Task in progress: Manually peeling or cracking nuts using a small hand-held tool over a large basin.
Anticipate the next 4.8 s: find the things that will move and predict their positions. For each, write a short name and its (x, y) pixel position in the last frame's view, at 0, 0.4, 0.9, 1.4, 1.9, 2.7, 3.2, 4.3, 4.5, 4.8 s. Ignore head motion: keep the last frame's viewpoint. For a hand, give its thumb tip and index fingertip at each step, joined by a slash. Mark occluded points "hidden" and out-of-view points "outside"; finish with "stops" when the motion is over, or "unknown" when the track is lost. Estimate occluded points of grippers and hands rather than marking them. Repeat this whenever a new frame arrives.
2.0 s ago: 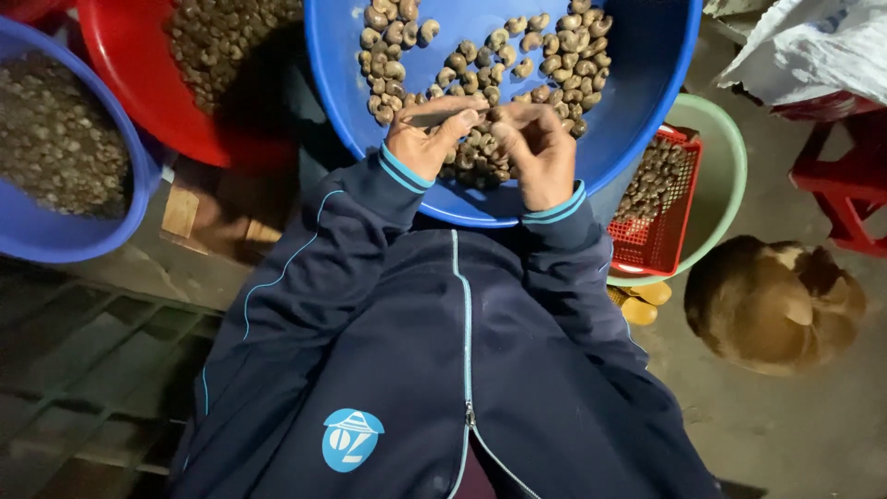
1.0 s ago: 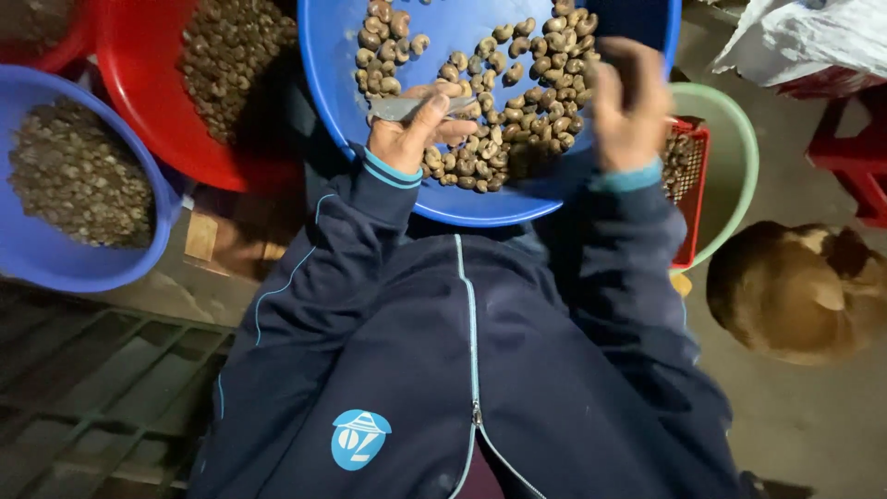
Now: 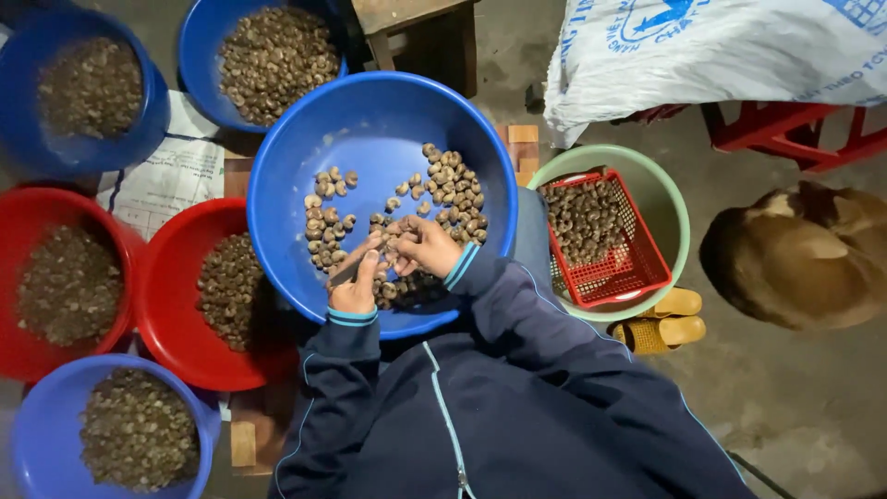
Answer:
small metal peeling knife: (352, 266) (349, 270) (338, 257) (334, 258) (318, 266) (331, 260) (328, 262) (325, 258) stops
brown cashew nut: hidden hidden hidden hidden hidden (364, 234) (364, 236) (409, 199) hidden hidden
left hand: (370, 253)/(374, 239) (367, 253)/(373, 241) (370, 239)/(371, 230) (349, 246)/(353, 235) (331, 246)/(321, 237) (352, 244)/(352, 232) (341, 245)/(346, 231) stops
right hand: (399, 242)/(393, 229) (395, 242)/(390, 235) (528, 175)/(536, 170) (535, 181)/(538, 172) (385, 277)/(373, 259) (376, 232)/(367, 218) (377, 233)/(372, 225) (408, 207)/(408, 192) (510, 167)/(515, 159) (526, 176)/(544, 164)

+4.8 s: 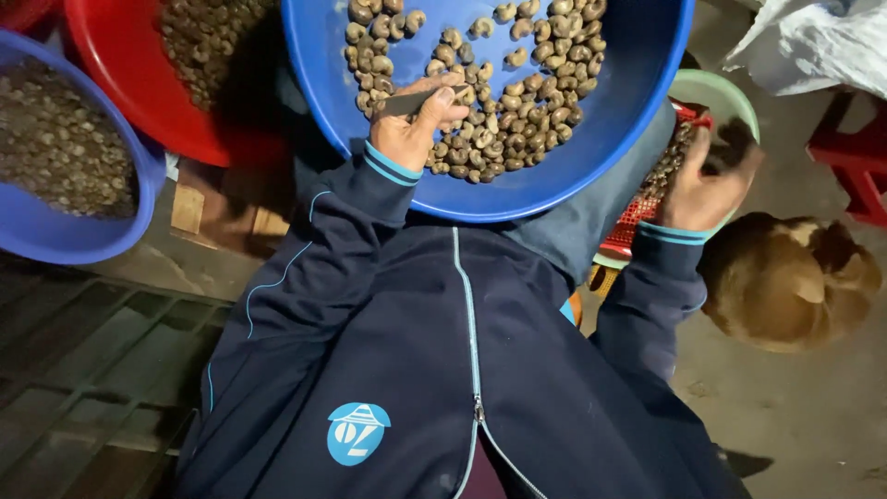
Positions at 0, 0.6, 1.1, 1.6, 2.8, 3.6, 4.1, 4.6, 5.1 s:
small metal peeling knife: (416, 101) (423, 106) (409, 111) (412, 114) (404, 106) (411, 102) (418, 102) (422, 118) (426, 125)
brown cashew nut: hidden hidden (472, 87) (465, 96) (671, 118) hidden hidden hidden hidden
left hand: (446, 96)/(455, 79) (448, 99)/(461, 87) (446, 102)/(455, 83) (453, 112)/(460, 97) (441, 101)/(450, 84) (444, 97)/(453, 83) (448, 98)/(457, 86) (459, 118)/(469, 103) (467, 129)/(475, 110)
right hand: (703, 129)/(734, 127) (536, 87)/(538, 75) (480, 104)/(482, 69) (463, 113)/(476, 81) (675, 113)/(689, 98) (527, 135)/(529, 98) (501, 148)/(505, 122) (479, 119)/(485, 98) (477, 126)/(481, 100)

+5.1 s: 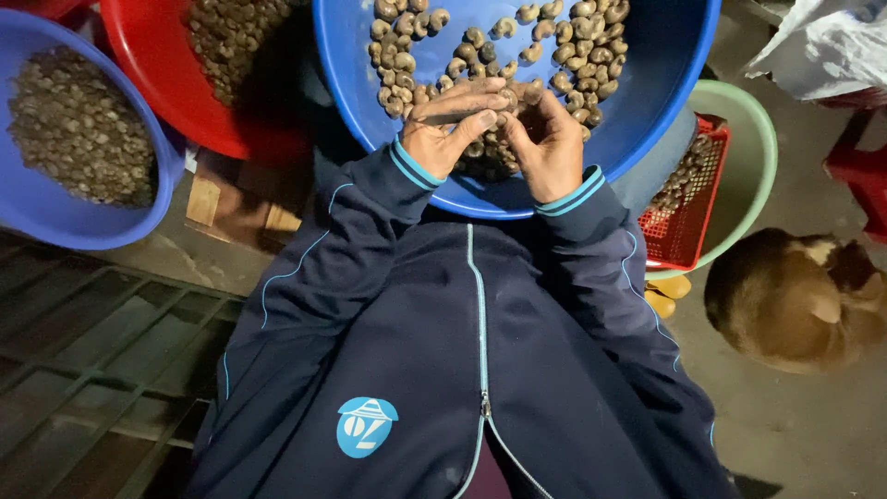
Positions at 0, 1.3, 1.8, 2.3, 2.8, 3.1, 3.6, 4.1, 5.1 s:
small metal peeling knife: (452, 115) (435, 109) (439, 96) (440, 97) (437, 100) (439, 111) (446, 113) (446, 113) (448, 102)
brown cashew nut: (509, 101) (559, 97) hidden hidden hidden hidden hidden hidden hidden
left hand: (493, 122)/(502, 103) (477, 105)/(485, 87) (474, 94)/(482, 81) (473, 95)/(482, 84) (471, 98)/(479, 85) (480, 112)/(489, 97) (487, 116)/(496, 99) (484, 116)/(495, 101) (481, 103)/(491, 93)
right hand: (502, 119)/(508, 94) (544, 108)/(557, 90) (726, 177)/(747, 165) (501, 130)/(506, 103) (495, 126)/(502, 100) (509, 112)/(510, 93) (510, 114)/(512, 80) (507, 118)/(526, 98) (735, 182)/(755, 175)

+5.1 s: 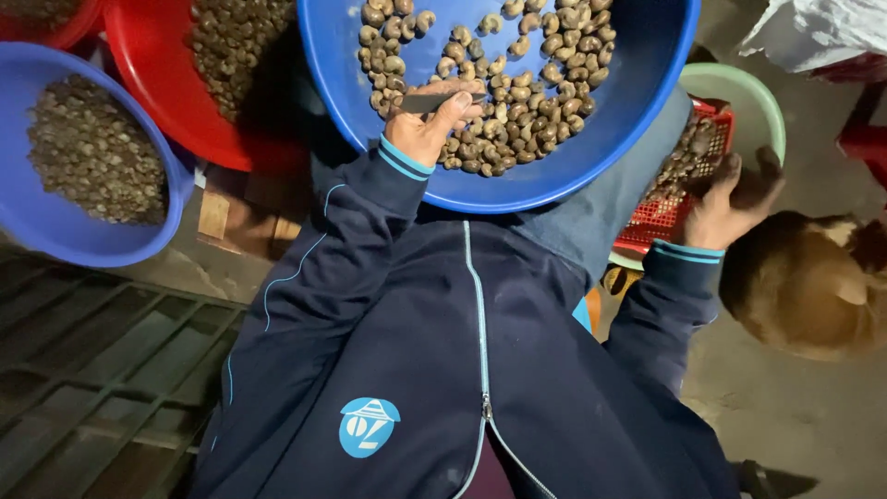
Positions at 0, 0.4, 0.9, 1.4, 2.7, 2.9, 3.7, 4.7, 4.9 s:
small metal peeling knife: (432, 101) (429, 101) (425, 101) (426, 110) (439, 119) (441, 123) (431, 121) (434, 140) (436, 151)
left hand: (464, 99)/(475, 88) (460, 97)/(470, 83) (457, 95)/(462, 78) (460, 104)/(470, 87) (476, 119)/(483, 99) (481, 125)/(488, 108) (470, 116)/(479, 97) (471, 131)/(482, 122) (474, 143)/(484, 129)
right hand: (735, 160)/(756, 151) (532, 121)/(540, 92) (469, 149)/(460, 133) (500, 114)/(501, 79) (492, 128)/(501, 90) (493, 127)/(502, 88) (500, 124)/(497, 91) (696, 184)/(699, 182) (694, 192)/(709, 190)

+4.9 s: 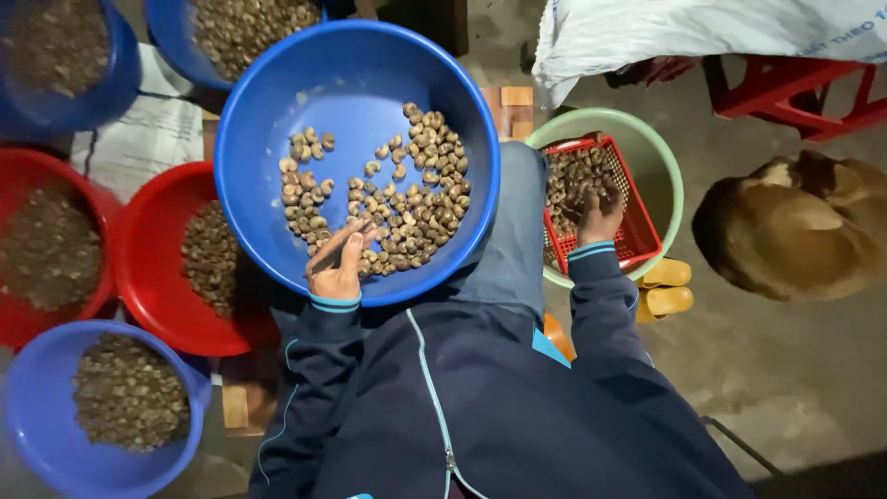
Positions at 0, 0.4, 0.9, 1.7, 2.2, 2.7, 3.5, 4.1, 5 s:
small metal peeling knife: (333, 255) (340, 267) (327, 257) (306, 246) (309, 251) (307, 247) (305, 247) (302, 239) (305, 224)
brown cashew nut: hidden hidden hidden (360, 226) (357, 214) (353, 216) (358, 222) (417, 196) hidden
left hand: (357, 237)/(363, 224) (363, 244)/(364, 230) (357, 236)/(358, 224) (329, 227)/(335, 215) (334, 226)/(340, 213) (336, 225)/(340, 213) (334, 229)/(340, 218) (329, 227)/(337, 218) (328, 214)/(330, 203)
right hand: (597, 187)/(610, 179) (434, 204)/(428, 187) (400, 250)/(388, 231) (361, 234)/(372, 227) (359, 222)/(360, 211) (360, 221)/(360, 209) (365, 231)/(362, 212) (409, 207)/(421, 191) (532, 154)/(533, 137)

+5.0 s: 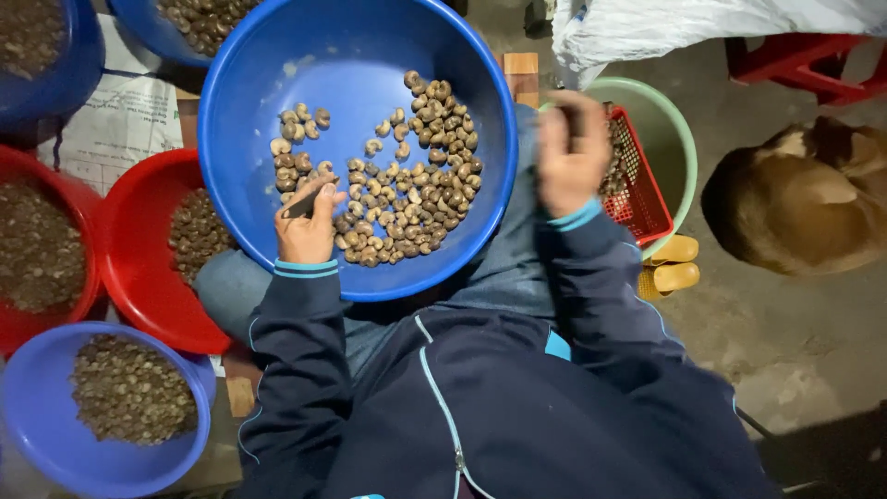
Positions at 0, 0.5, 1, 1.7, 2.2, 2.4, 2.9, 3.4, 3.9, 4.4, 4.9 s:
right hand: (551, 117)/(552, 96) (390, 228)/(380, 222) (401, 238)/(388, 222) (373, 187)/(365, 171) (366, 191)/(363, 180) (366, 195)/(365, 183) (367, 195)/(369, 184) (368, 197)/(377, 175) (598, 135)/(609, 139) (411, 212)/(404, 194) (398, 243)/(384, 232)

